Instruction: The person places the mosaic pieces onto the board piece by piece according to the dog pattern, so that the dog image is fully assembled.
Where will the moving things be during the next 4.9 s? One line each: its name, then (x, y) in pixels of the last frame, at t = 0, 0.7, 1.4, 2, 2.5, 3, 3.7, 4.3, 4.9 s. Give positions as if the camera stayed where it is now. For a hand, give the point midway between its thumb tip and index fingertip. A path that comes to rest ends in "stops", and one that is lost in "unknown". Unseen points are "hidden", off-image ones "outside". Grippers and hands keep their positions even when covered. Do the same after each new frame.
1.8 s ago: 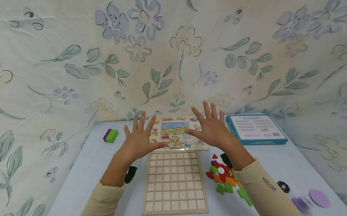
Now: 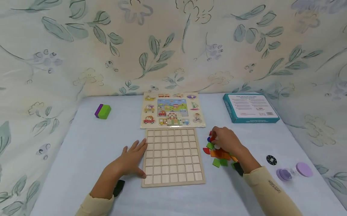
red quarter-circle tile: (213, 136) (160, 131) (160, 133) (159, 130) stops
orange square tile: hidden (224, 136) (224, 136) (223, 134) (222, 133) (217, 125) (165, 130) stops
right hand: (213, 139) (158, 133) (159, 135) (212, 127) (221, 135) (207, 126) (165, 128) (195, 128) (205, 147)

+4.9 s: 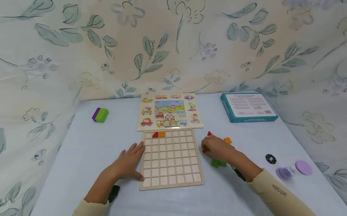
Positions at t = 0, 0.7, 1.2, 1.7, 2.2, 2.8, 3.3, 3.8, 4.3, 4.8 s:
red quarter-circle tile: (204, 150) (169, 134) stops
red quarter-circle tile: hidden hidden hidden hidden hidden hidden hidden (218, 150) (217, 151) (167, 140)
right hand: (203, 151) (170, 132) (170, 134) (170, 134) (209, 132) (210, 142) (209, 145) (216, 150) (216, 155) (168, 139)

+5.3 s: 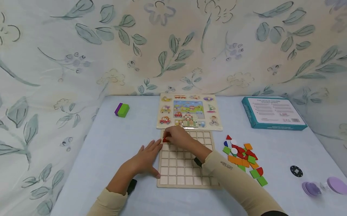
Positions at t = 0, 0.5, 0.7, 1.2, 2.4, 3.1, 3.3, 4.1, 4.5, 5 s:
green square tile: (227, 150) (227, 150) (226, 150) (225, 149) (165, 147) stops
red quarter-circle tile: hidden hidden hidden hidden hidden (235, 146) (235, 146) (235, 146) (222, 142) (169, 150)
right hand: (166, 139) (168, 140) (183, 138) (228, 153) (166, 147) (235, 148) (239, 150) (238, 150) (220, 142) (171, 152)

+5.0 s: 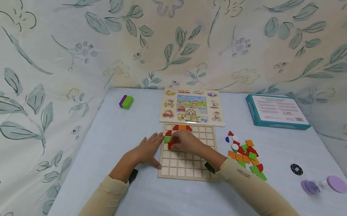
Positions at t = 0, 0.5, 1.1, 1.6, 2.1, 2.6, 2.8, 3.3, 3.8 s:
round white eye tile: (231, 139) (231, 139) (231, 139) (231, 139) (231, 140) (231, 139) (232, 139) (182, 132) (175, 133)
right hand: (173, 146) (167, 147) (171, 146) (229, 137) (233, 139) (233, 139) (234, 138) (183, 130) (173, 132)

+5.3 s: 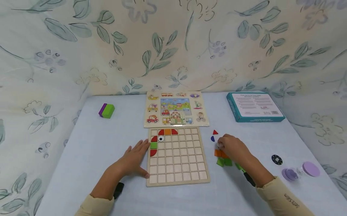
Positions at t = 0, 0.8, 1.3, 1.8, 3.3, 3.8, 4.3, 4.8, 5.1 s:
round white eye tile: (220, 145) (176, 138) stops
small red triangle tile: (215, 133) (215, 133) (215, 133) (215, 133) (215, 133) (214, 132) (170, 135) (168, 138) (168, 138)
right hand: (220, 147) (177, 137) (176, 136) (176, 137) (188, 132) (214, 134) (172, 136) (166, 139) (180, 134)

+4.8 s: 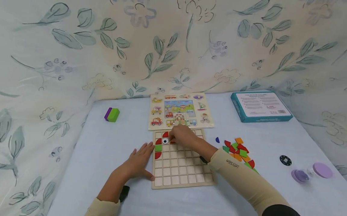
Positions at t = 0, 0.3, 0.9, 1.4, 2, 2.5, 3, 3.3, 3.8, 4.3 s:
red quarter-circle tile: (227, 143) (227, 143) (226, 141) (187, 143) (179, 145) (179, 146) (180, 145) (180, 145) (180, 145) hidden
red mosaic tile: hidden hidden hidden hidden hidden hidden hidden (232, 148) (206, 142) (179, 151)
right hand: (171, 142) (185, 136) (226, 143) (188, 142) (179, 146) (180, 147) (193, 142) (232, 143) (204, 146) (179, 155)

